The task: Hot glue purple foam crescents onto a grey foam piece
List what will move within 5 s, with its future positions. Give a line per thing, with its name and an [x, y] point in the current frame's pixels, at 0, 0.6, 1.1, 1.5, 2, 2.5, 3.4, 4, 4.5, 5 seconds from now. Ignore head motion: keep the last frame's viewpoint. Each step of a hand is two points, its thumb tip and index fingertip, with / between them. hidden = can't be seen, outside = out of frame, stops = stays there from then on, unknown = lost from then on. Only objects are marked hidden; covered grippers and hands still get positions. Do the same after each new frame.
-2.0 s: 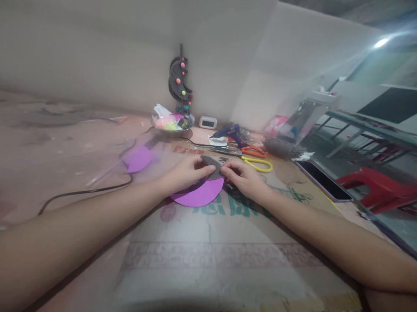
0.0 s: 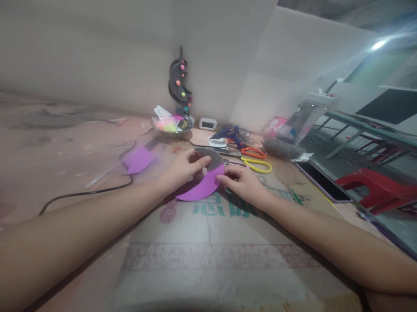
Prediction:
purple and grey foam crescent piece: [208, 182] [223, 163] [224, 152] [226, 153] [221, 149] [223, 154] [215, 147] [220, 153] stops
blue hot glue gun: [227, 133] [227, 133] [227, 133] [227, 133] [227, 133] [237, 134] [265, 134] [245, 170] [242, 171] [242, 171]
left hand: [213, 157]/[205, 163] [213, 161]/[208, 171] [206, 156]/[201, 166] [208, 157]/[203, 167] [207, 154]/[203, 165] [208, 156]/[204, 166] [204, 152]/[201, 159] [205, 154]/[201, 165] stops
right hand: [217, 177]/[219, 182] [230, 169]/[231, 172] [225, 173]/[229, 177] [232, 155]/[232, 158] [239, 148]/[237, 147] unknown

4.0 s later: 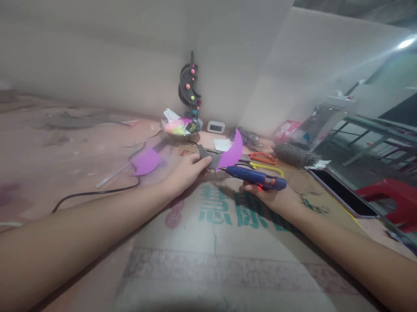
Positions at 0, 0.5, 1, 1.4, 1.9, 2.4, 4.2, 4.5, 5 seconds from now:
blue hot glue gun: [257, 179] [253, 179] [252, 180] [252, 179] [253, 180] [255, 178] [261, 172] stops
right hand: [243, 184]/[247, 185] [243, 184]/[248, 184] [243, 183]/[247, 184] [243, 183]/[245, 183] [244, 182]/[245, 182] [244, 180]/[245, 180] [247, 174]/[251, 173] [248, 174]/[251, 171] [247, 175]/[251, 175]

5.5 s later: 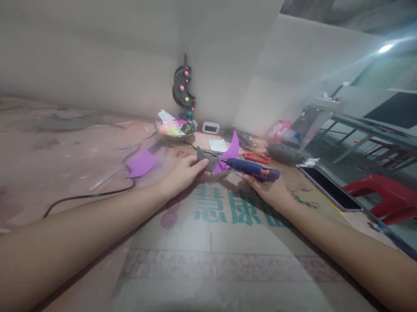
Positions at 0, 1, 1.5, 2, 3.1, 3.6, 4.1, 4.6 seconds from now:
purple and grey foam crescent piece: [225, 159] [227, 165] [228, 164] [219, 149] [224, 157] [223, 148] [231, 165] [229, 179]
blue hot glue gun: [253, 169] [277, 133] [229, 135] stops
left hand: [210, 161]/[207, 170] [212, 163]/[211, 170] [213, 163]/[211, 170] [206, 155]/[204, 163] [210, 160]/[205, 170] [211, 160]/[210, 170] [217, 171]/[213, 177] [216, 175]/[213, 181]
right hand: [242, 174]/[247, 176] [271, 139]/[263, 147] [229, 143]/[231, 142] [242, 145]/[239, 143] [215, 207]/[219, 210] [217, 179]/[214, 171] [215, 191]/[218, 196] [232, 172]/[236, 177]

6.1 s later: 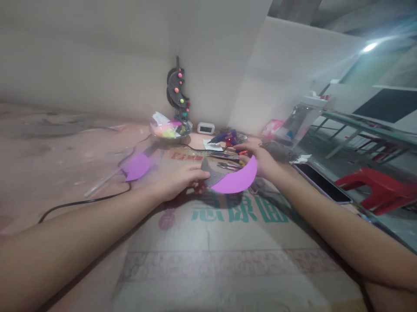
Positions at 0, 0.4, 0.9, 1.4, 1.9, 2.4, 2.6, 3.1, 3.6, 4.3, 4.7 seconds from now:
purple and grey foam crescent piece: [231, 182] [228, 178] [229, 171] [228, 163] [229, 162] [228, 164] [229, 164] [228, 164] [228, 170] [228, 168] [231, 174]
left hand: [210, 176]/[207, 180] [206, 171]/[205, 175] [209, 168]/[205, 175] [211, 166]/[205, 175] [217, 176]/[211, 153] [211, 174]/[213, 163] [210, 174]/[213, 162] [209, 174]/[213, 163] [208, 174]/[212, 164] [205, 165]/[207, 165] [206, 168]/[208, 167]
right hand: [236, 158]/[234, 152] [228, 167]/[218, 157] [227, 176]/[226, 165] [241, 155]/[224, 164] [231, 158]/[228, 167] [229, 162]/[226, 170] [229, 161]/[227, 171] [230, 161]/[228, 170] [243, 155]/[235, 158] [233, 161]/[230, 151] [227, 176]/[224, 168]

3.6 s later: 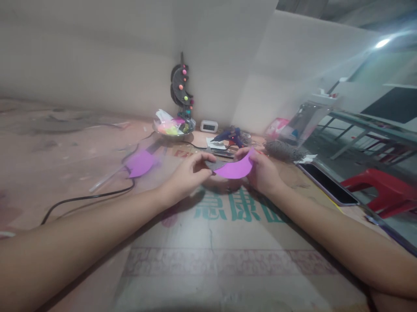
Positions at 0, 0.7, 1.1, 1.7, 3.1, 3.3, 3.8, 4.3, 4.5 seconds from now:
purple and grey foam crescent piece: [231, 169] [231, 167] [234, 172] [230, 164] [231, 160] [230, 160] [231, 161] [233, 158] [234, 157]
left hand: [211, 172]/[215, 162] [208, 163]/[210, 163] [209, 166]/[211, 165] [208, 163]/[210, 163] [212, 174]/[217, 167] [213, 174]/[217, 167] [212, 173]/[217, 167] [202, 157]/[202, 146] [198, 159]/[201, 156]
right hand: [247, 154]/[239, 156] [236, 159]/[233, 149] [231, 174]/[228, 166] [233, 169]/[229, 153] [229, 166]/[230, 176] [229, 166]/[230, 176] [229, 166]/[230, 176] [232, 162]/[233, 174] [232, 161]/[233, 172]

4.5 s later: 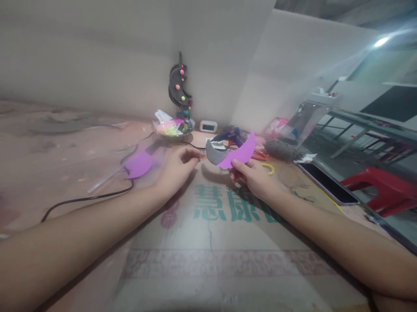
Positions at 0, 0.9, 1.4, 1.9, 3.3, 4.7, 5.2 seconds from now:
purple and grey foam crescent piece: [233, 157] [230, 163] [229, 161] [231, 161] [231, 159] [221, 153] [220, 154]
left hand: [197, 160]/[200, 156] [212, 161]/[209, 153] [215, 174]/[214, 176] [216, 176]/[214, 180] [216, 175]/[214, 180] [215, 172]/[216, 175] [215, 170]/[213, 176]
right hand: [231, 161]/[232, 172] [225, 169]/[229, 181] [227, 167]/[226, 173] [221, 173]/[224, 177] [221, 173]/[225, 179] [223, 169]/[227, 178] [220, 174]/[224, 180]

